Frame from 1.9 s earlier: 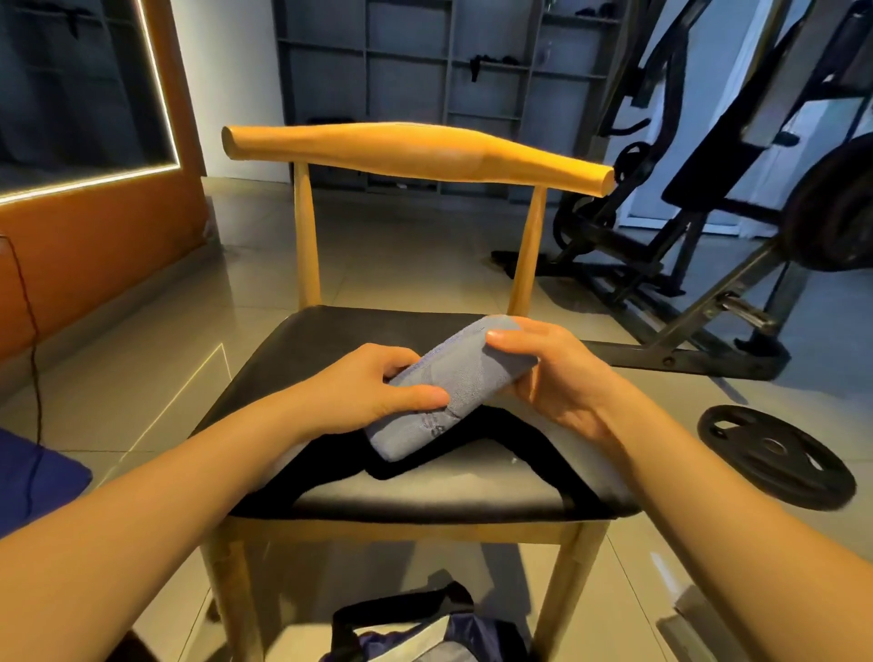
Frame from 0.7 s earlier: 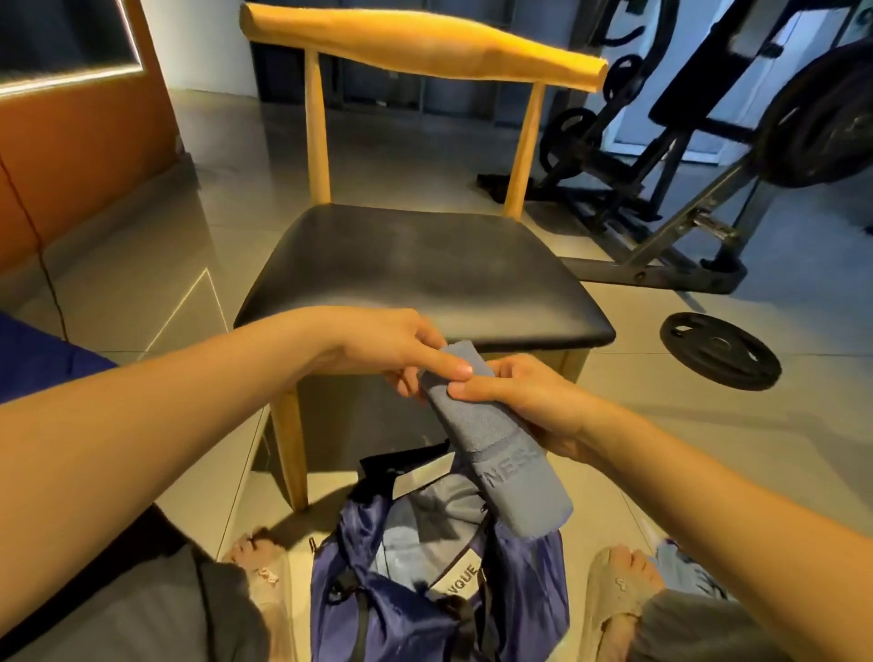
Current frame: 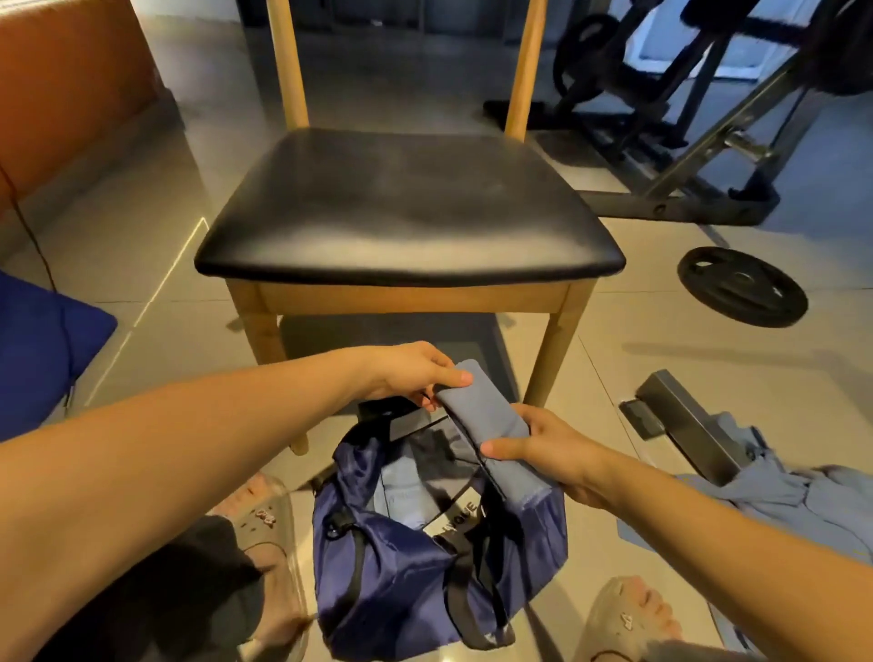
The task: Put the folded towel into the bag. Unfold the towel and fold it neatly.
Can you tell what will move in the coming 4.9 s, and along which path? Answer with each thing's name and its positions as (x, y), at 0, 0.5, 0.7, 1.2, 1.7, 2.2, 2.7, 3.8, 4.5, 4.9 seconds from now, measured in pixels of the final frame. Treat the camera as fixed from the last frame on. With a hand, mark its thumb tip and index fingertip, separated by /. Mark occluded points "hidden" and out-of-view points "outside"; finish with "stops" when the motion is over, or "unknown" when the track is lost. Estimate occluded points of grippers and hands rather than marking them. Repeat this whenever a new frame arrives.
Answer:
rolled blue-grey towel: (494, 434) (446, 472) (438, 469) (424, 464) (419, 459) (424, 465) (431, 477) hidden hidden hidden
blue-grey yoga fitness towel: (825, 505) (825, 505) (825, 505) (825, 505) (825, 505) (825, 505) (825, 505) (850, 493) (851, 156) (595, 52)
navy duffel bag: (436, 539) (435, 509) (435, 501) (434, 502) (432, 514) (433, 531) (432, 426) stops
left hand: (472, 378)/(457, 395) (425, 421)/(409, 409) (418, 395)/(408, 401) (412, 386)/(408, 396) (405, 403)/(403, 405) (416, 426)/(405, 433) (533, 418)/(521, 413) (791, 460)/(802, 455) (814, 8)/(808, 24) outside
right hand: (478, 452)/(484, 426) (441, 484)/(452, 489) (439, 477)/(443, 480) (427, 467)/(424, 451) (425, 465)/(430, 462) (437, 469)/(446, 471) (570, 424)/(562, 428) outside outside outside

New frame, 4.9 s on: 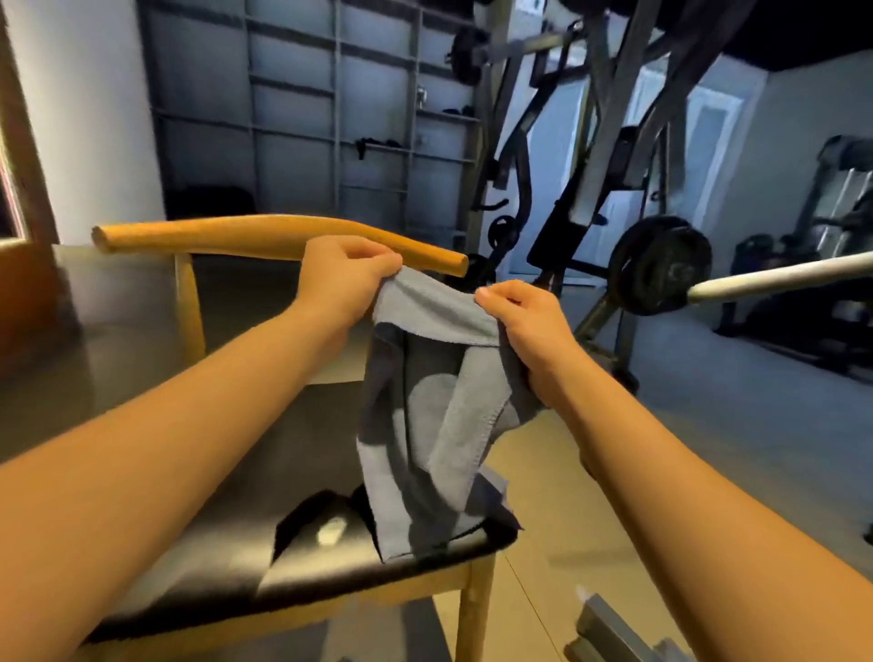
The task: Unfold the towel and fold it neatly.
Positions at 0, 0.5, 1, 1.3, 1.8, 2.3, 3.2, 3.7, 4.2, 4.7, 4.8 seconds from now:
blue-grey yoga fitness towel: (436, 403) (407, 456) (385, 455) (390, 452) (372, 445) (380, 442) (345, 444) (356, 479) (346, 479) stops
left hand: (397, 257)/(396, 259) (351, 419)/(333, 422) (369, 502)/(323, 496) (364, 503)/(354, 509) (316, 485)/(312, 474) (276, 421)/(279, 410) (259, 313)/(255, 302) (347, 359)/(336, 361) (325, 367)/(320, 354) (345, 381)/(339, 378) (342, 381)/(342, 376)
right hand: (475, 291)/(470, 301) (448, 388)/(455, 398) (402, 477)/(401, 463) (418, 463)/(425, 471) (399, 458)/(391, 455) (434, 363)/(418, 370) (451, 303)/(450, 298) (385, 366)/(401, 379) (390, 378)/(372, 372) (365, 389)/(368, 401) (364, 387)/(369, 397)

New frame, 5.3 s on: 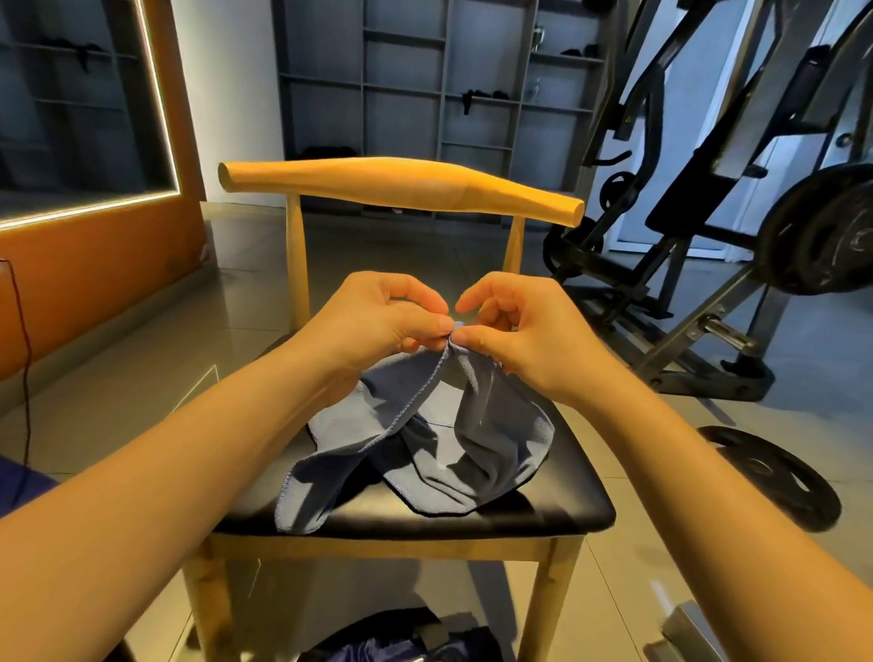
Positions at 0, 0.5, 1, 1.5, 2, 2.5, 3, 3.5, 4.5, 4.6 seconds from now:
blue-grey yoga fitness towel: (430, 434) (489, 421) (466, 413) (465, 408) (484, 413) (464, 376) (473, 424) (465, 425) (469, 416) (476, 422)
left hand: (451, 321)/(447, 317) (436, 394)/(436, 399) (555, 445)/(557, 456) (588, 393)/(539, 430) (529, 381)/(515, 403) (447, 296)/(456, 297) (440, 402)/(452, 388) (447, 441)/(449, 439) (461, 480)/(441, 485) (429, 443)/(418, 445)
right hand: (450, 330)/(458, 318) (590, 323)/(577, 325) (601, 351)/(583, 349) (599, 335)/(575, 332) (600, 313)/(578, 313) (577, 310)/(563, 308) (547, 331)/(546, 337) (565, 342)/(550, 332) (582, 367)/(575, 353) (586, 368)/(581, 355)

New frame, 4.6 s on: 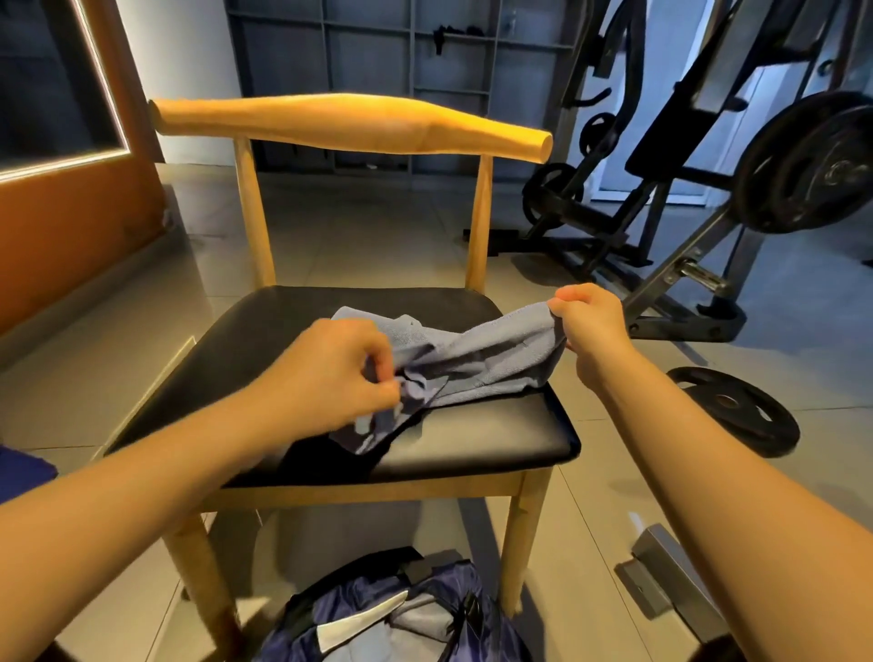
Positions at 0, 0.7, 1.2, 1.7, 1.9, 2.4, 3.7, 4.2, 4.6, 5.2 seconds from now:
blue-grey yoga fitness towel: (443, 366) (428, 349) (394, 338) (369, 195) (377, 169) (343, 185) (359, 418) (391, 415) (397, 418) (380, 422)
left hand: (393, 387)/(381, 389) (308, 302)/(306, 309) (251, 258)/(245, 252) (187, 48)/(193, 37) (154, 23)/(157, 9) (188, 42)/(189, 26) (215, 505)/(200, 511) (438, 329)/(425, 341) (427, 320)/(417, 323) (375, 331)/(380, 324)
right hand: (555, 308)/(550, 295) (559, 296)/(553, 286) (511, 303)/(502, 290) (522, 83)/(515, 76) (521, 45)/(509, 41) (508, 72)/(500, 66) (502, 475)/(497, 481) (482, 367)/(482, 372) (462, 367)/(455, 367) (419, 337)/(434, 342)

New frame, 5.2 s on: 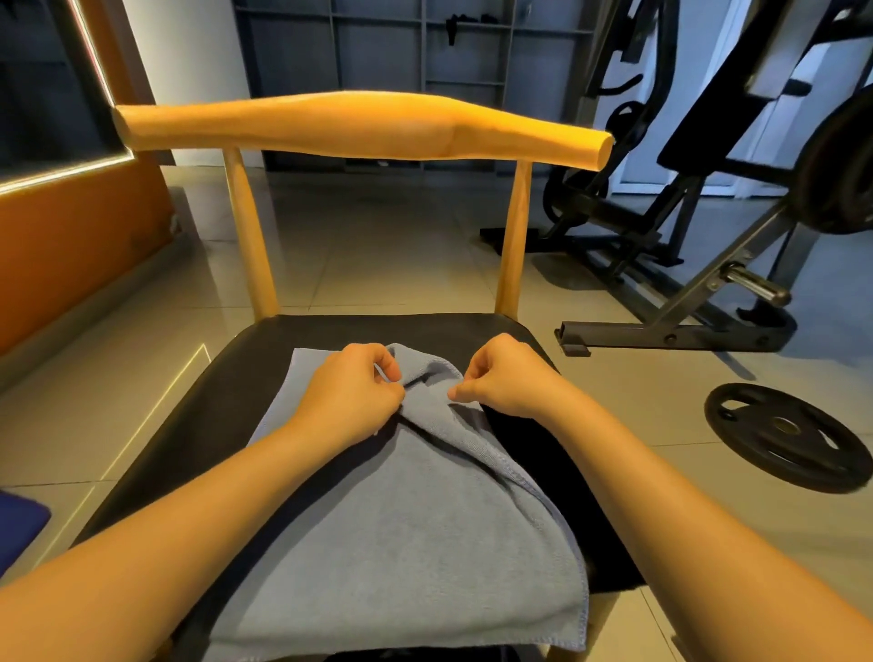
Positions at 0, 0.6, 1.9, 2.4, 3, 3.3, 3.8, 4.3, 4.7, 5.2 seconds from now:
blue-grey yoga fitness towel: (402, 505) (402, 508) (403, 504) (386, 496) (385, 498) (385, 489) (396, 487) (402, 479) (411, 433) (407, 415)
left hand: (394, 386)/(400, 378) (430, 385)/(411, 401) (425, 352)/(428, 363) (336, 350)/(346, 342) (307, 353)/(313, 351) (305, 352)/(309, 354) (306, 352)/(309, 357) (299, 335)/(298, 342) (301, 314)/(304, 318) (276, 299)/(280, 298)
right hand: (448, 393)/(467, 398) (446, 414)/(457, 414) (474, 364)/(490, 375) (496, 392)/(495, 375) (474, 390)/(479, 390) (496, 346)/(500, 357) (512, 332)/(520, 348) (517, 341)/(515, 346) (508, 308)/(504, 315) (526, 305)/(526, 307)

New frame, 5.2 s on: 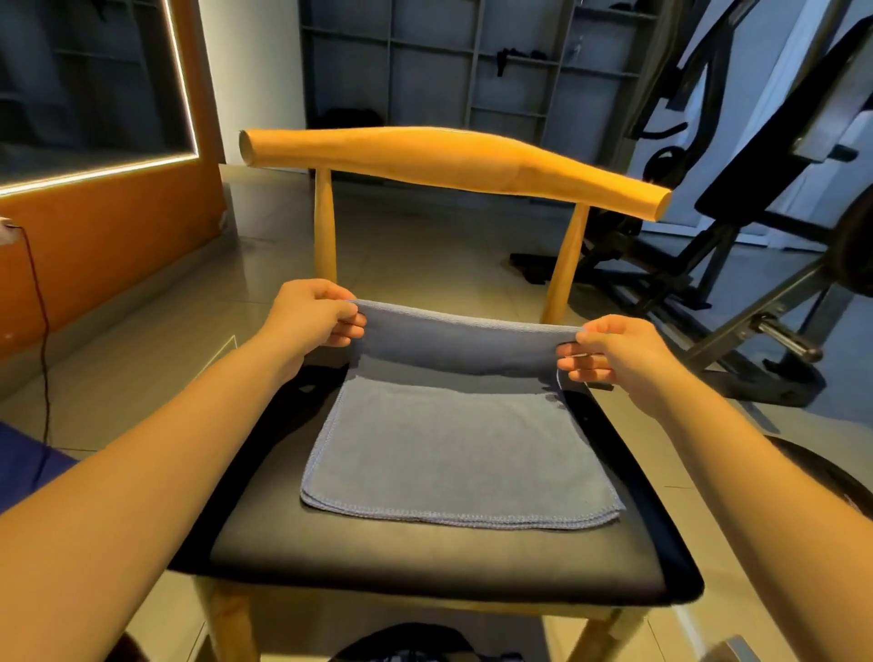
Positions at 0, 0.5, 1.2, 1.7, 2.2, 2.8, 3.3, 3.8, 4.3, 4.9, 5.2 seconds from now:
blue-grey yoga fitness towel: (457, 423) (460, 455) (455, 463) (456, 454) (459, 447) (455, 444) (449, 436) (447, 417) (470, 444) (461, 430) (463, 429)
left hand: (354, 305)/(357, 305) (314, 394)/(319, 398) (300, 483)/(298, 487) (355, 399)/(347, 388) (355, 396)/(336, 398) (345, 381)/(343, 384) (373, 374)/(356, 367) (367, 341)/(358, 340) (518, 470)/(487, 456) (552, 523)/(497, 486) (487, 488)/(478, 486)
right hand: (576, 335)/(575, 337) (613, 425)/(606, 425) (612, 487)/(613, 491) (588, 416)/(588, 428) (567, 403)/(577, 410) (554, 388)/(561, 398) (554, 386)/(552, 398) (563, 418)/(566, 423) (577, 469)/(582, 476) (570, 450)/(547, 447) (572, 461)/(552, 446)

